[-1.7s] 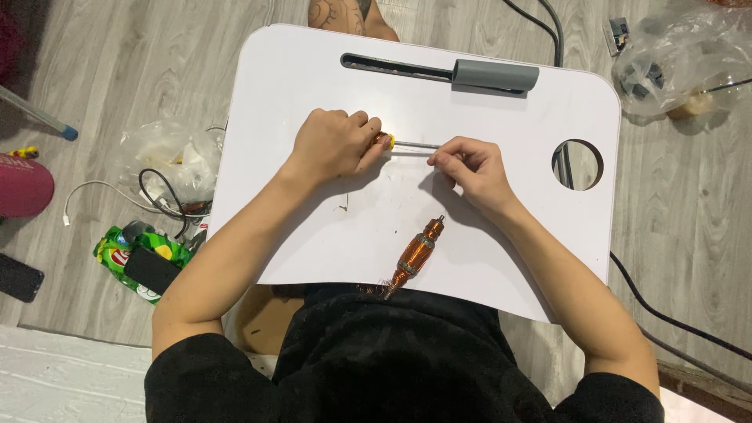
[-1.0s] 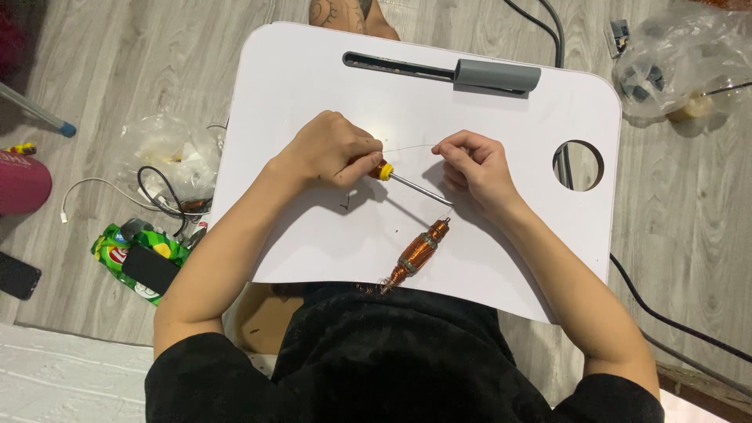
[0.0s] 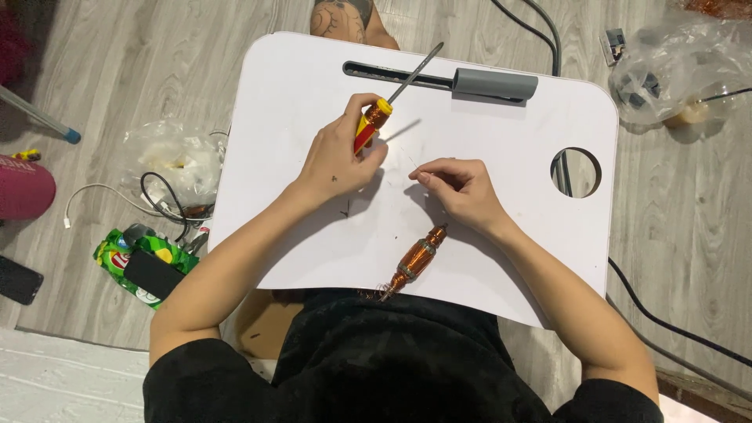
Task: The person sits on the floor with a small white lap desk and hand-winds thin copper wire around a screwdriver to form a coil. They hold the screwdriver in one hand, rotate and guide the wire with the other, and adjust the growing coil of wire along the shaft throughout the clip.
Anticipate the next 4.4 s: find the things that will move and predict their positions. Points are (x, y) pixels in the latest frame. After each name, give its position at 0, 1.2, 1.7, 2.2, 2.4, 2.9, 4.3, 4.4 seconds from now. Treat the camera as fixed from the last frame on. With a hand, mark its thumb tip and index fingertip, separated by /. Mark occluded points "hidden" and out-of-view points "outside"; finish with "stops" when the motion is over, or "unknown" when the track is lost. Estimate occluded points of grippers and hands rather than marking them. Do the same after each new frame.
yellow and red screwdriver: (382, 109) (380, 150) (374, 178) (368, 152) (375, 106) (389, 114) (375, 175) (376, 186)
thin copper wire: (398, 153) hidden (402, 160) (406, 159) (401, 146) (398, 162) (400, 169) (402, 170)
left hand: (380, 146)/(379, 101) (374, 134)/(357, 151) (370, 158)/(368, 174) (363, 131)/(361, 167) (371, 124)/(380, 106) (382, 130)/(390, 99) (373, 161)/(348, 162) (380, 170)/(351, 172)
right hand: (418, 177)/(411, 177) (444, 161)/(436, 169) (435, 163)/(427, 168) (424, 168)/(419, 173) (420, 173)/(413, 178) (415, 190)/(402, 189) (426, 175)/(420, 171) (428, 171)/(421, 169)

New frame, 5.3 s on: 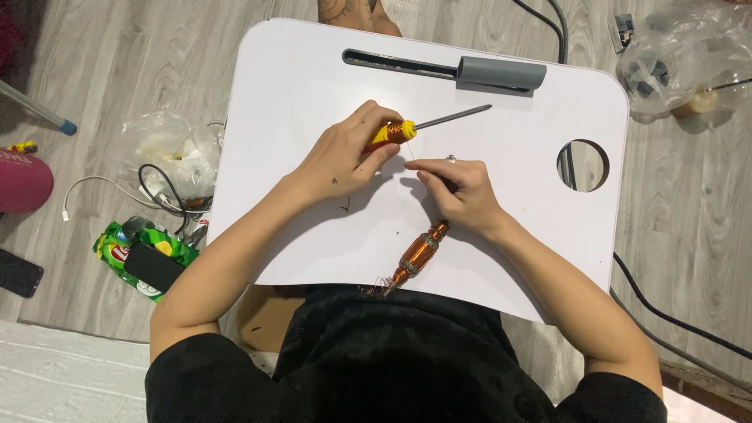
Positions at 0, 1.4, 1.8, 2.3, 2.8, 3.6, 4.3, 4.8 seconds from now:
yellow and red screwdriver: (407, 129) (405, 135) (391, 119) (368, 91) (362, 84) (377, 98) (390, 128) (408, 145)
copper-wound motor armature: (419, 253) (420, 246) (423, 231) stops
thin copper wire: (410, 153) (406, 148) (402, 141) (401, 127) (395, 128) (398, 135) (402, 154) (400, 151)
left hand: (395, 142)/(401, 120) (405, 150)/(395, 129) (394, 134)/(381, 113) (376, 107)/(374, 78) (356, 106)/(378, 85) (372, 112)/(387, 98) (398, 139)/(393, 134) (403, 164)/(406, 136)
right hand: (424, 171)/(409, 165) (422, 165)/(406, 154) (420, 166)/(406, 155) (417, 172)/(414, 155) (417, 184)/(410, 156) (419, 184)/(411, 164) (412, 184)/(406, 167) (414, 179)/(409, 164)

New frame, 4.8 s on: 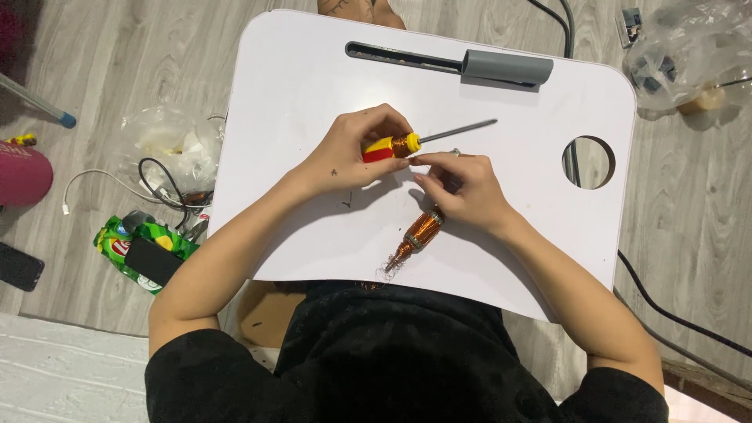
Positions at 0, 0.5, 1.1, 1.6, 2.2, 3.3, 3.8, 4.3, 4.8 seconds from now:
yellow and red screwdriver: (411, 142) (418, 146) (440, 163) (451, 153) (454, 155) (454, 152) (458, 142) stops
copper-wound motor armature: (423, 229) (423, 229) (432, 232) (444, 236) (444, 230) (443, 211) (448, 200) (456, 200) (456, 195)
thin copper wire: (403, 148) (409, 152) (427, 152) (441, 153) (445, 154) (445, 152) (448, 141) stops
left hand: (406, 161)/(410, 133) (414, 159)/(421, 140) (418, 162)/(428, 153) (426, 180)/(428, 145) (418, 171)/(406, 157) (412, 163)/(410, 148) (419, 152)/(421, 132) (415, 153)/(412, 140) (418, 141)/(427, 134)
right hand: (417, 177)/(412, 161) (421, 173)/(410, 175) (423, 176)/(415, 167) (440, 161)/(428, 153) (437, 164)/(426, 145) (434, 165)/(428, 140) (437, 155)/(431, 138) (439, 154)/(430, 134) (448, 148)/(434, 131)

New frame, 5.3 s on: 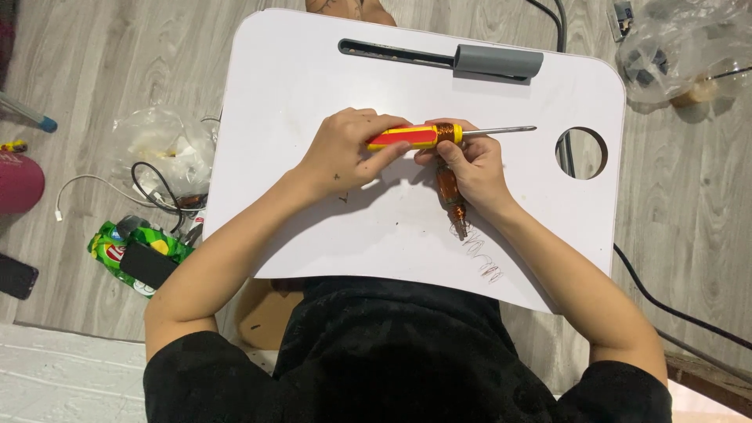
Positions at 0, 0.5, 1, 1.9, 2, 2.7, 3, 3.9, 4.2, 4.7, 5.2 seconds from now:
yellow and red screwdriver: (454, 133) (453, 133) (447, 138) (448, 138) (449, 139) (450, 138) (452, 136) (426, 144) (404, 117) (390, 113) (393, 130)
copper-wound motor armature: (448, 188) (447, 184) (449, 189) (446, 186) (447, 187) (447, 185) (447, 185) (442, 204) (431, 201) (445, 224) (454, 219)
thin copper wire: (445, 133) (443, 133) (439, 139) (439, 137) (441, 137) (441, 137) (442, 135) (417, 150) (416, 137) (398, 147) (412, 156)
left hand: (406, 145)/(405, 129) (405, 137)/(413, 120) (403, 149)/(417, 135) (399, 141)/(410, 133) (402, 149)/(412, 126) (399, 138)/(400, 140) (407, 144)/(409, 125) (412, 159)/(427, 121) (402, 138)/(405, 101) (397, 134)/(369, 97) (394, 134)/(364, 139)
right hand: (440, 142)/(429, 123) (440, 140)/(429, 121) (437, 148)/(425, 126) (437, 145)/(422, 125) (439, 145)/(427, 120) (439, 145)/(427, 122) (439, 144)/(428, 118) (418, 161)/(411, 153) (416, 157)/(409, 157) (413, 164)/(401, 166) (441, 186)/(435, 171)

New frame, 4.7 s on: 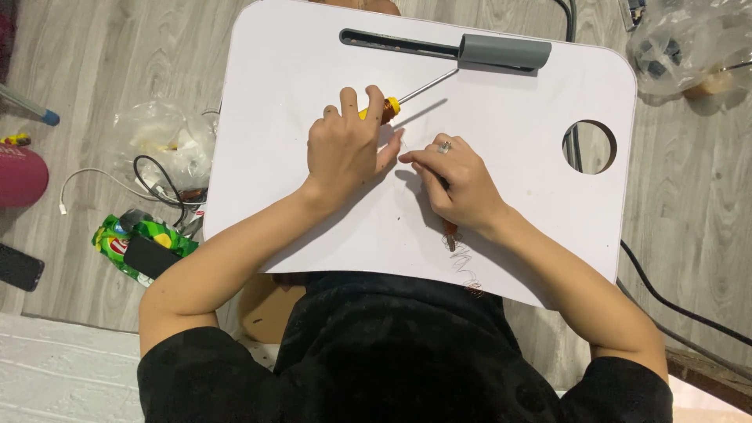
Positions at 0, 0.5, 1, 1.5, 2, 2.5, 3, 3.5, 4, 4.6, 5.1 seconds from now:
yellow and red screwdriver: (391, 106) (395, 123) (390, 161) (394, 146) (407, 125) (395, 138) (381, 192) (388, 86) (392, 117) (394, 127) (389, 159)
copper-wound motor armature: (448, 221) (457, 214) (541, 179) (536, 164) (521, 148) (520, 146) (497, 125) (505, 141) (509, 156) (504, 166) (481, 168)
thin copper wire: (399, 141) (415, 150) (420, 145) (421, 135) (412, 142) (407, 140) (405, 170) (402, 124) (400, 136) (401, 141) (410, 146)
left hand: (399, 127)/(369, 89) (395, 127)/(364, 132) (385, 141)/(361, 147) (382, 141)/(398, 152) (403, 150)/(395, 115) (396, 139)/(361, 135) (394, 172)/(366, 189) (377, 99)/(381, 80) (392, 138)/(379, 97) (395, 136)/(363, 126) (384, 151)/(360, 147)
right hand: (415, 159)/(403, 161) (444, 180)/(438, 165) (447, 144)/(446, 144) (443, 136)/(439, 140) (432, 153)/(425, 154) (430, 145)/(428, 144) (426, 160)/(427, 158) (422, 152)/(415, 148) (424, 146)/(415, 145) (414, 159)/(416, 153) (432, 138)/(434, 140)

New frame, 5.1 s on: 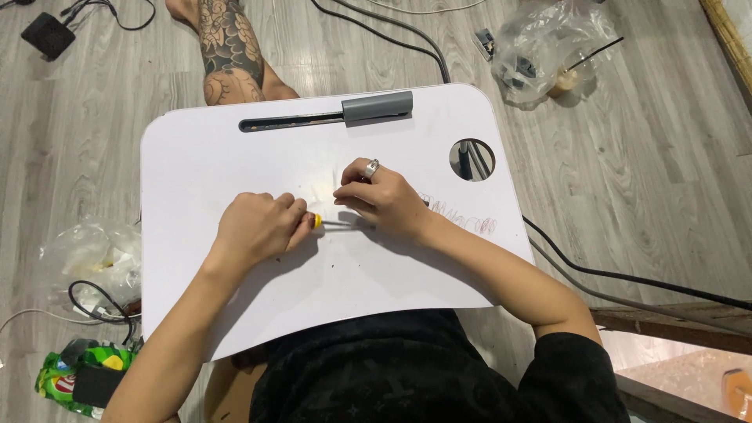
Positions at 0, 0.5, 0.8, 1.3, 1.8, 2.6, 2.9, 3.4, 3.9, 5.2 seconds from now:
yellow and red screwdriver: (315, 220) (321, 236) (306, 208) (315, 176) (336, 189) (324, 184) (316, 172) (334, 189) (318, 188) (299, 181)
copper-wound motor armature: (387, 208) (366, 216) (352, 221) (364, 220) (369, 234) (366, 230) (346, 233) (373, 182) (374, 185) (391, 180)
thin copper wire: (325, 204) (319, 219) (319, 214) (323, 201) (334, 210) (327, 206) (317, 198) hidden hidden (308, 202)
left hand: (307, 214)/(286, 215) (305, 217)/(308, 233) (293, 199)/(320, 196) (308, 188)/(316, 191) (323, 195)/(325, 199) (310, 187)/(317, 202) (306, 181)/(314, 189) (325, 210)/(322, 183) (323, 196)/(297, 184) (295, 196)/(310, 202)
right hand: (338, 194)/(339, 196) (327, 212)/(329, 211) (333, 217)/(328, 215) (336, 213)/(335, 214) (340, 224)/(339, 226) (340, 220)/(334, 221) (326, 218)/(322, 219) (328, 209)/(324, 207) (328, 210)/(325, 207) (324, 212)/(321, 213)

